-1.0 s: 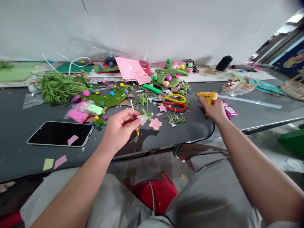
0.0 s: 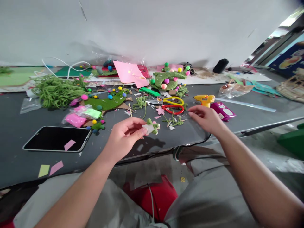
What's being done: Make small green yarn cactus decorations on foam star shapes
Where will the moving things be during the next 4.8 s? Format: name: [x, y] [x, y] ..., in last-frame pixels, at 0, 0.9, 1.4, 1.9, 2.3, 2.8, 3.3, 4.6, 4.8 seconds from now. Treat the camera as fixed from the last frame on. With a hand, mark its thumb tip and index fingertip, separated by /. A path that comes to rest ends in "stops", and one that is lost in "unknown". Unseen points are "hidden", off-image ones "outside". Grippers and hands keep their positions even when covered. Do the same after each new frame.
white foam star with green yarn: [151, 128] [154, 134] [144, 121] [151, 126] [152, 127] [155, 129] [157, 131] stops
left hand: [150, 129]/[147, 125] [154, 135]/[151, 131] [143, 123]/[140, 120] [149, 128]/[146, 123] [150, 129]/[147, 124] [153, 131]/[150, 126] [156, 132]/[153, 127] stops
right hand: [190, 113]/[188, 112] [180, 98]/[181, 100] [178, 111]/[191, 117] [160, 139]/[155, 124] [180, 108]/[186, 118] [169, 126]/[168, 128] [165, 135]/[165, 132] [174, 121]/[176, 127] [180, 115]/[187, 120]

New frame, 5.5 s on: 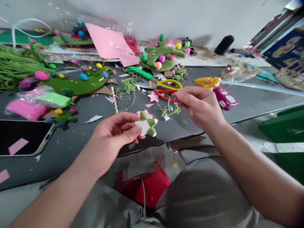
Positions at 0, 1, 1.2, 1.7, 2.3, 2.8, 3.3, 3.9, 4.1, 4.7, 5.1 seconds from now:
right hand: [177, 94]/[176, 98] [173, 97]/[168, 102] [170, 105]/[174, 106] [169, 108]/[174, 113] [166, 118]/[172, 114] [168, 117]/[171, 115] [167, 113]/[165, 116] [168, 114]/[165, 117] [168, 120]/[170, 118] [171, 120]/[176, 115] [172, 107]/[171, 111]

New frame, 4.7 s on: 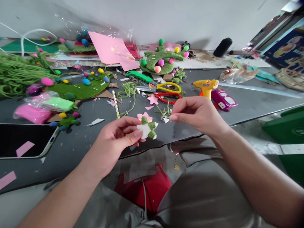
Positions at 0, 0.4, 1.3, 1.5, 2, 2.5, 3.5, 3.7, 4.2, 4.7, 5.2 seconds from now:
right hand: [169, 122]/[175, 118] [170, 110]/[169, 114] [168, 110]/[171, 115] [165, 123]/[175, 117] [163, 131]/[171, 122] [165, 123]/[167, 119] [166, 120]/[167, 120] [164, 114]/[161, 119] [167, 114]/[170, 116] [169, 107]/[173, 111] [181, 85]/[177, 97]

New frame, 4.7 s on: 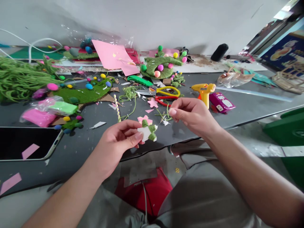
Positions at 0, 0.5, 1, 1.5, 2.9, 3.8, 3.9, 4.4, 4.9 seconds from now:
right hand: [168, 111]/[172, 114] [179, 90]/[176, 101] [169, 108]/[169, 112] [160, 135]/[154, 124] [191, 85]/[188, 92] [157, 122]/[157, 122] [163, 112]/[161, 116] [188, 89]/[189, 95] [168, 108]/[167, 108]

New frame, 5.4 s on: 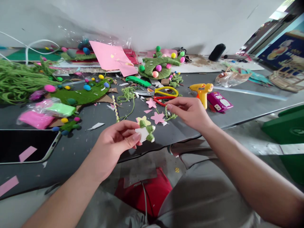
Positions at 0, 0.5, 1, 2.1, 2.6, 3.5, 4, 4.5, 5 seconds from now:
white foam star with green yarn: [145, 132] [145, 132] [145, 132] [142, 133] [124, 141] [103, 155] [126, 115] [146, 86] [149, 88]
left hand: [143, 135]/[139, 128] [142, 135]/[138, 128] [142, 134]/[139, 128] [138, 137]/[135, 129] [119, 145]/[116, 136] [97, 163]/[95, 149] [126, 114]/[122, 111] [145, 86]/[143, 84] [147, 89]/[146, 86]
right hand: [167, 106]/[167, 109] [168, 104]/[169, 108] [167, 103]/[168, 108] [171, 97]/[180, 109] [171, 99]/[174, 102] [170, 100]/[170, 97] [164, 84]/[165, 85] [169, 91]/[168, 91] [172, 100]/[173, 97]

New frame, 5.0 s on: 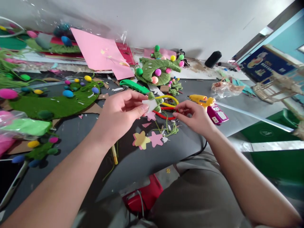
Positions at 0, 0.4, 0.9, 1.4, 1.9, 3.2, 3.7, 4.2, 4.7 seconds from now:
right hand: [174, 113]/[175, 109] [163, 111]/[161, 105] [167, 97]/[176, 109] [163, 102]/[165, 106] [164, 102]/[161, 97] [188, 82]/[190, 84] [198, 81]/[199, 79] [174, 96]/[179, 77] [164, 99]/[167, 109]

